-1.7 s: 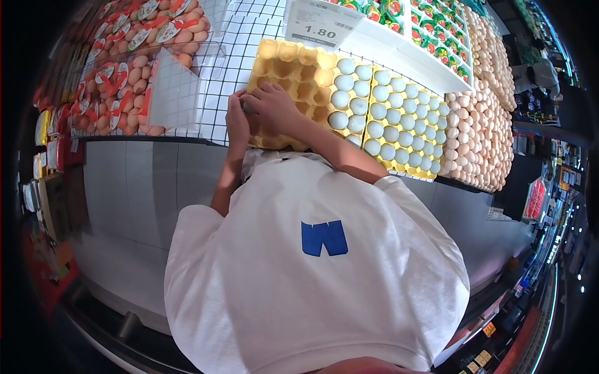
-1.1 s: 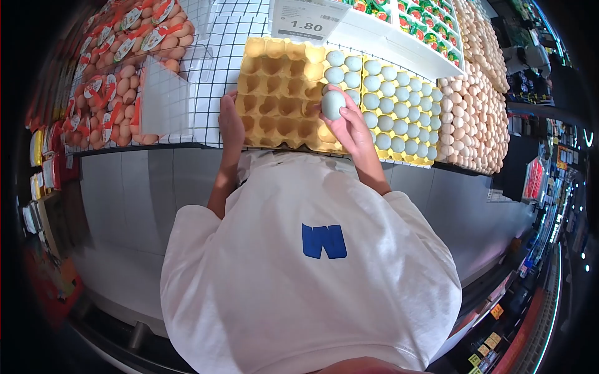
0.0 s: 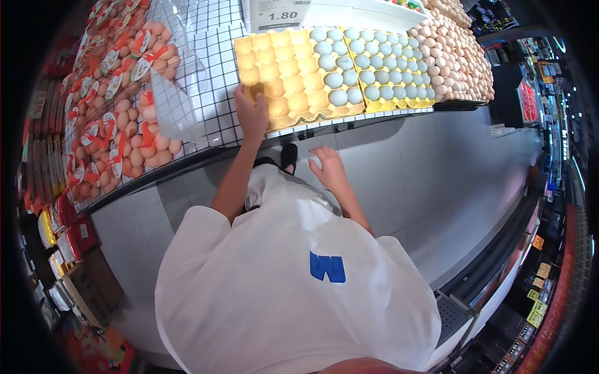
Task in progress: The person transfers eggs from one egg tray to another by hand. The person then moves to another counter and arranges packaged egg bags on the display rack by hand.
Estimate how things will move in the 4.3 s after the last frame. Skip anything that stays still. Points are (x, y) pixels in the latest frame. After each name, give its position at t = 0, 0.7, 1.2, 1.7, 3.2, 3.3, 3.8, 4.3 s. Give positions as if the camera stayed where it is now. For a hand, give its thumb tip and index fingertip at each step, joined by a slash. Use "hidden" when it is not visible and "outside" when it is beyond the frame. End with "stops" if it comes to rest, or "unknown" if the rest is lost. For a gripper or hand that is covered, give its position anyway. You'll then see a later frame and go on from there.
left hand: (260, 93)/(244, 84) (257, 141)/(243, 120) (141, 267)/(144, 269) (153, 286)/(157, 288) (71, 209)/(74, 209) (69, 199)/(72, 198) (68, 144)/(71, 144) (82, 120)/(84, 120)
right hand: (311, 161)/(312, 153) (267, 246)/(271, 236) (175, 224)/(175, 214) (98, 255)/(95, 252) (64, 206)/(63, 206) (65, 201)/(64, 202) (65, 188)/(68, 189) (71, 194)/(74, 190)

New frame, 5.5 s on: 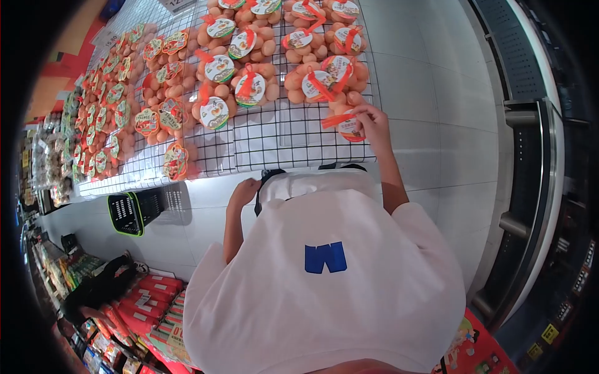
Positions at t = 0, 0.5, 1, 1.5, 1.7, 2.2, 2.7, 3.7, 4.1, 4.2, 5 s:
red net egg bag with white and red label: (348, 118) (349, 115) (348, 116) (349, 114) (348, 113) (334, 125) (317, 125) stops
left hand: (258, 180)/(256, 183) (338, 126)/(336, 115) (347, 116)/(346, 106) (350, 113)/(351, 100) (347, 113)/(349, 102) (323, 122)/(328, 112) (307, 122)/(311, 115) (313, 122)/(311, 116) (314, 122)/(312, 116) stops
right hand: (358, 114)/(353, 114) (372, 119)/(369, 108) (365, 119)/(364, 108) (361, 124)/(365, 99) (359, 127)/(363, 98) (357, 122)/(356, 106) (348, 74)/(354, 69) (359, 61)/(358, 58) (357, 59)/(353, 58) (358, 60)/(354, 62) (358, 68)/(355, 65)

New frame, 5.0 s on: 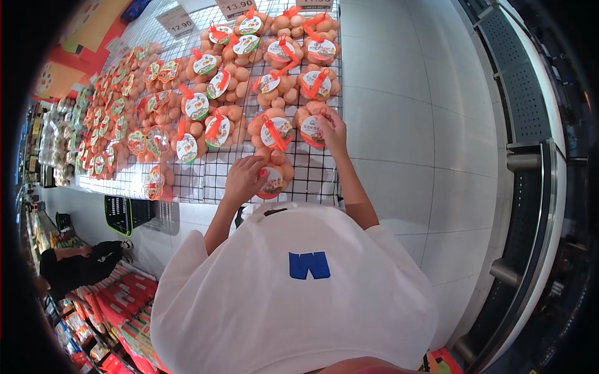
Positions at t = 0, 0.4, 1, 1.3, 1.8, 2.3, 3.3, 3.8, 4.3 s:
left hand: (267, 173)/(264, 164) (267, 174)/(266, 159) (268, 175)/(266, 155) (269, 176)/(267, 155) (268, 175)/(268, 154) (251, 96)/(253, 83) (272, 65)/(267, 64) stops
right hand: (319, 116)/(317, 113) (316, 122)/(315, 115) (316, 121)/(316, 115) (316, 121)/(316, 115) (316, 120)/(316, 115) (322, 117)/(317, 116) (322, 117)/(317, 116) (328, 75)/(330, 72) (325, 63)/(325, 66)

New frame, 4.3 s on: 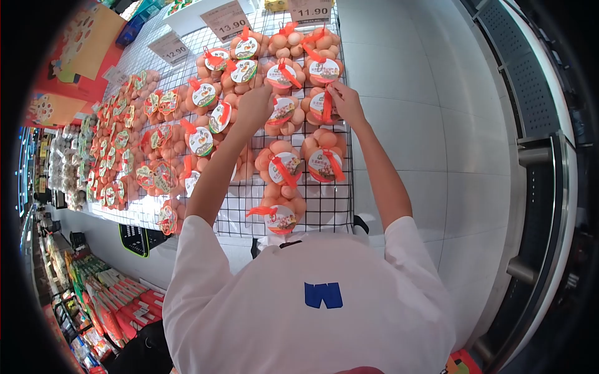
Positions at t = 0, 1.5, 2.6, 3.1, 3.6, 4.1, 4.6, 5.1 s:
left hand: (274, 95)/(269, 94) (280, 97)/(277, 98) (273, 99)/(270, 100) (277, 107)/(274, 103) (262, 171)/(260, 160) (278, 164)/(271, 157) (273, 154)/(270, 148) (259, 179)/(260, 167)
right hand: (329, 88)/(329, 90) (323, 86)/(323, 85) (326, 89)/(327, 90) (324, 92)/(323, 89) (332, 159)/(332, 150) (325, 155)/(326, 147) (332, 150)/(332, 146) (327, 174)/(328, 161)

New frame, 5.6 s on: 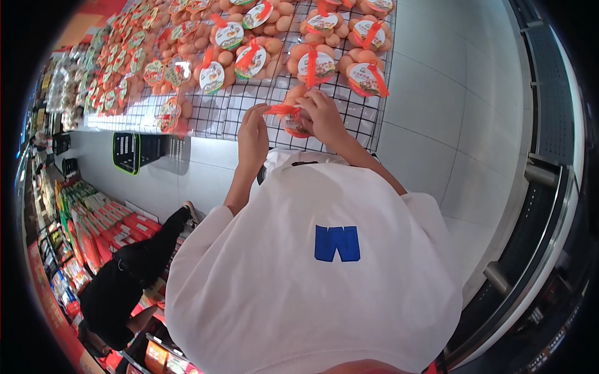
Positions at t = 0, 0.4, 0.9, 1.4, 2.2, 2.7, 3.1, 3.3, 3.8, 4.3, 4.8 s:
red net egg bag with white and red label: (299, 113) (303, 116) (330, 105) (319, 104) stops
left hand: (262, 118)/(269, 108) (258, 137)/(261, 126) (259, 137)/(261, 127) (238, 155)/(238, 145) (182, 116)/(185, 106) (185, 95)/(181, 81) (187, 86)/(184, 68) (185, 87)/(184, 67) (184, 88)/(185, 67) (183, 88)/(182, 69) (158, 88)/(152, 73)
right hand: (300, 121)/(297, 103) (305, 114)/(301, 106) (331, 100)/(332, 92) (313, 94)/(318, 77) (219, 70)/(224, 64) (248, 58)/(255, 45) (272, 66)/(281, 45) (279, 71)/(287, 44) (275, 70)/(284, 44) (200, 3)/(211, 0) outside

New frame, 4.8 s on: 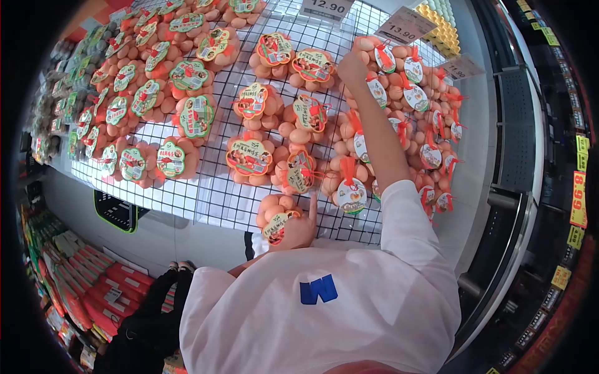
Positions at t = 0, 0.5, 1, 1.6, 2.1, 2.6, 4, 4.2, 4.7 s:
left hand: (293, 202)/(288, 180) (306, 211)/(312, 182) (307, 211)/(310, 181) (303, 206)/(310, 180) (305, 205)/(299, 185) (305, 206)/(304, 200) (312, 210)/(309, 187) (306, 208)/(303, 186) (305, 208)/(308, 185)
right hand: (340, 61)/(344, 63) (346, 60)/(349, 60) (381, 131)/(378, 128) (404, 167)/(403, 163) (384, 49)/(389, 47) (382, 32)/(383, 36) (420, 56)/(419, 56) (423, 54)/(421, 55) (420, 62)/(420, 61)

